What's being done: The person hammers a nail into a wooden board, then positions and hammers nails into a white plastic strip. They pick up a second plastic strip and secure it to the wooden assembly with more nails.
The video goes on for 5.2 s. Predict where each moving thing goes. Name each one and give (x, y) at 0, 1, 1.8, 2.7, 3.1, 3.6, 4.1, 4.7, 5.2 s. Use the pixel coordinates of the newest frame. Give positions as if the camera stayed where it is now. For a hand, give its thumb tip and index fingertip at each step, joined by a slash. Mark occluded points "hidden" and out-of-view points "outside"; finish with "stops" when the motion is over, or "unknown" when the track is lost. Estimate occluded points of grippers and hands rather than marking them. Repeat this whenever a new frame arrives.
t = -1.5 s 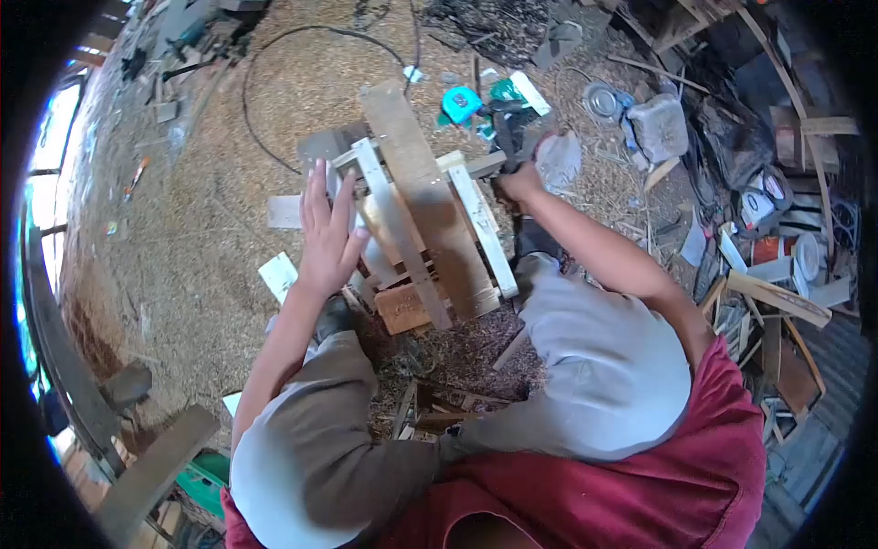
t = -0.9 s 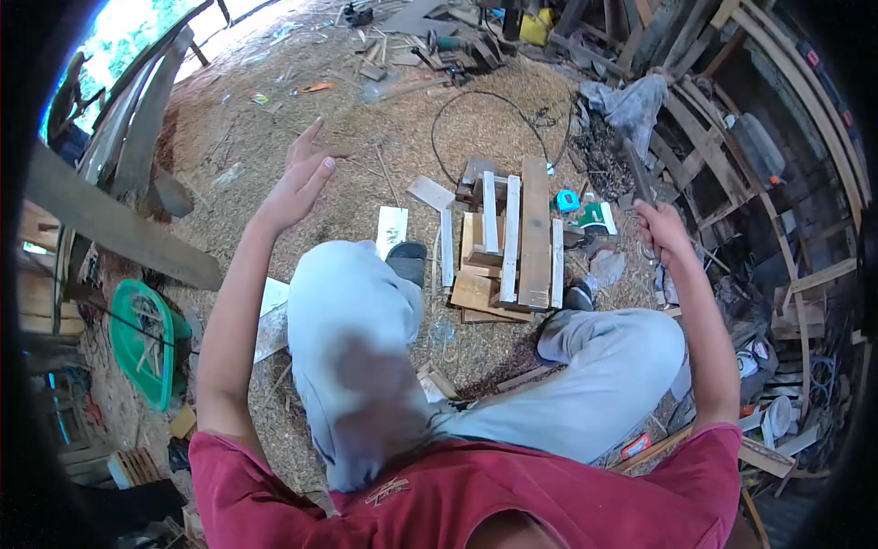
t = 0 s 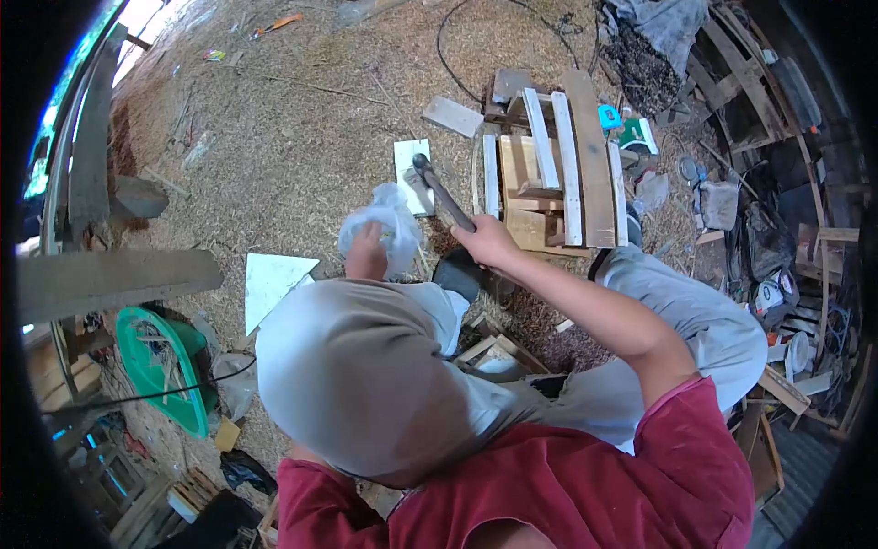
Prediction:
dark ball-peen hammer: (450, 206) (417, 225) (437, 216) (795, 205) (805, 194) (694, 154) (627, 156) (607, 167) (608, 164)
clear plastic bag of nails: (386, 225) (379, 231) (381, 221) (385, 206) stops
small metal nail: hidden hidden hidden hidden (740, 78) (586, 117) (547, 112) hidden hidden
left hand: (380, 239)/(383, 230) (368, 232)/(368, 232) (368, 255)/(366, 255) outside/(397, 16) (736, 109)/(720, 103) (592, 123)/(582, 120) (555, 138)/(552, 134) (529, 133)/(528, 137) (549, 163)/(527, 153)
right hand: (453, 230)/(467, 240) (421, 251)/(436, 250) (436, 236)/(444, 248) (772, 245)/(760, 257) (786, 217)/(777, 229) (678, 166)/(676, 177) (616, 168)/(614, 178) (605, 190)/(619, 193) (601, 184)/(615, 175)

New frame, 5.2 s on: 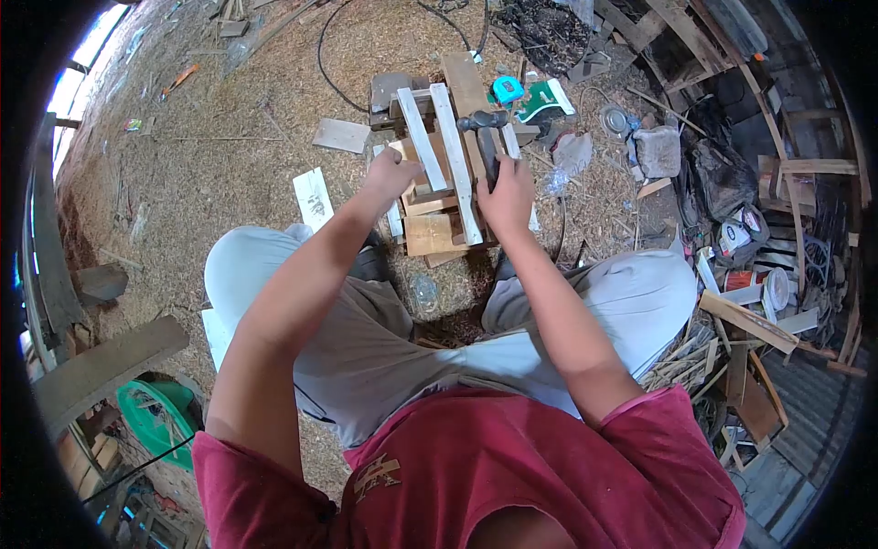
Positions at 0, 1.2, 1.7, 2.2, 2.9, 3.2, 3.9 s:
dark ball-peen hammer: (488, 154) (487, 159) (467, 158) (465, 153) stops
short white strip: (421, 139) (420, 142) (398, 147) (399, 146) (400, 145) (388, 148) (386, 150)
wooden frame assembly with white strips: (458, 167) (456, 170) (437, 171) (436, 170) (438, 171) (434, 167) (434, 164)
left hand: (423, 170)/(404, 163) (435, 187)/(414, 185) (417, 190)/(401, 187) (416, 188)/(395, 181) (410, 187)/(395, 167) (402, 188)/(388, 174) (398, 191)/(382, 176)
right hand: (484, 177)/(499, 163) (502, 165)/(527, 167) (471, 171)/(500, 179) (470, 168)/(502, 171) (441, 199)/(436, 177) (426, 208)/(419, 185) (412, 204)/(405, 180)

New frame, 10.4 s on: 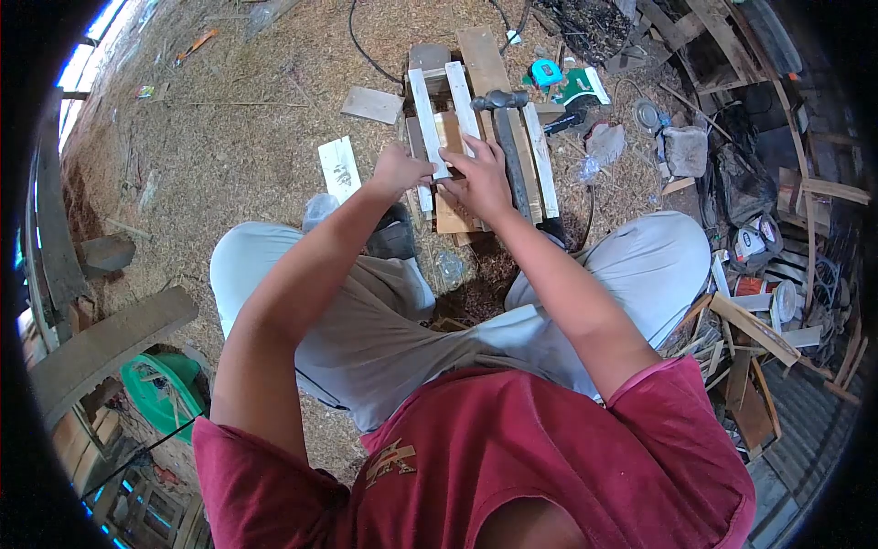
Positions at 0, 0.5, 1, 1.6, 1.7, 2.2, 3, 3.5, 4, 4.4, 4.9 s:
small metal nail: hidden hidden hidden hidden hidden hidden hidden hidden hidden (415, 147) (428, 161)
left hand: (436, 164)/(419, 159) (433, 165)/(416, 161) (434, 164)/(418, 162) (434, 163)/(421, 163) (433, 163)/(421, 164) (435, 164)/(419, 162) (430, 166)/(407, 157) (434, 166)/(410, 165) (399, 135)/(405, 151) (413, 149)/(413, 148) (429, 164)/(426, 159)

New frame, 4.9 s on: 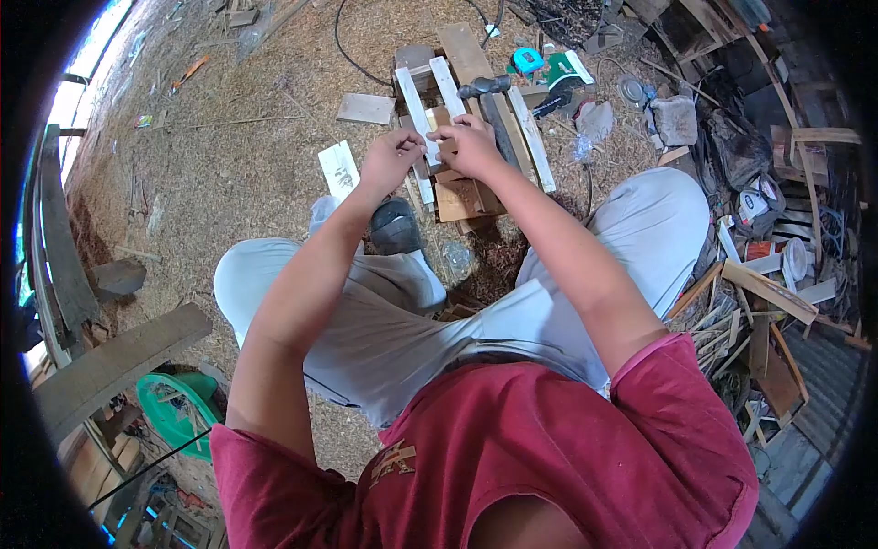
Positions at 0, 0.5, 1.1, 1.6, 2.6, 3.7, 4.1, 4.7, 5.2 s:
dark ball-peen hammer: (495, 124) (495, 124) (495, 124) (495, 124) (495, 124) (495, 124) (489, 95) (492, 115) (500, 96)
right hand: (439, 159)/(431, 138) (441, 158)/(433, 136) (445, 158)/(431, 139) (439, 159)/(432, 138) (440, 158)/(432, 138) (445, 153)/(431, 140) (471, 118)/(466, 101) (493, 138)/(510, 130) (493, 114)/(503, 118)

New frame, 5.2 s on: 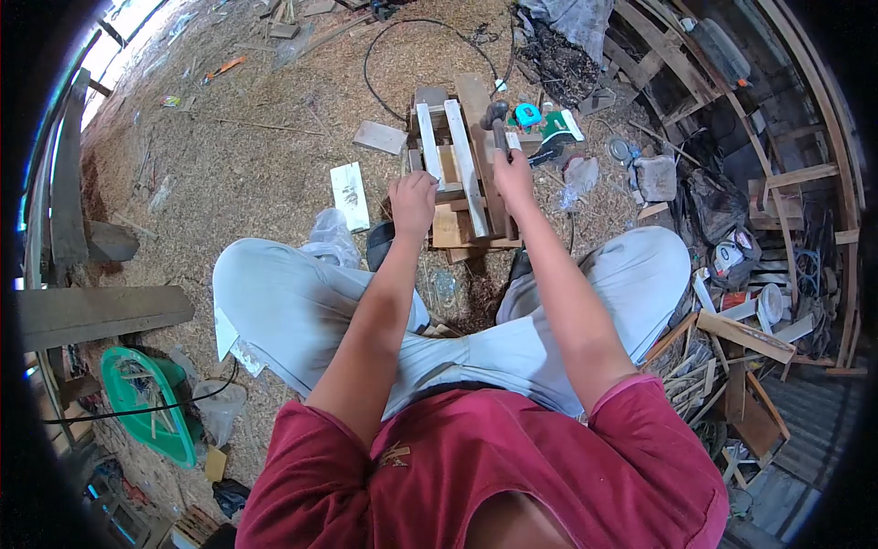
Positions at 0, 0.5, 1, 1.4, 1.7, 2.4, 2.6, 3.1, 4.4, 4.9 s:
dark ball-peen hammer: (501, 140) (469, 186) (461, 194) (461, 195) (465, 193) (466, 194) (464, 196) (467, 194) (523, 181) (516, 183)
right hand: (494, 152)/(502, 157) (467, 201)/(475, 211) (460, 208)/(469, 215) (460, 209)/(470, 218) (463, 208)/(473, 218) (464, 208)/(472, 218) (463, 210)/(471, 219) (464, 210)/(472, 220) (514, 199)/(529, 193) (518, 203)/(531, 189)

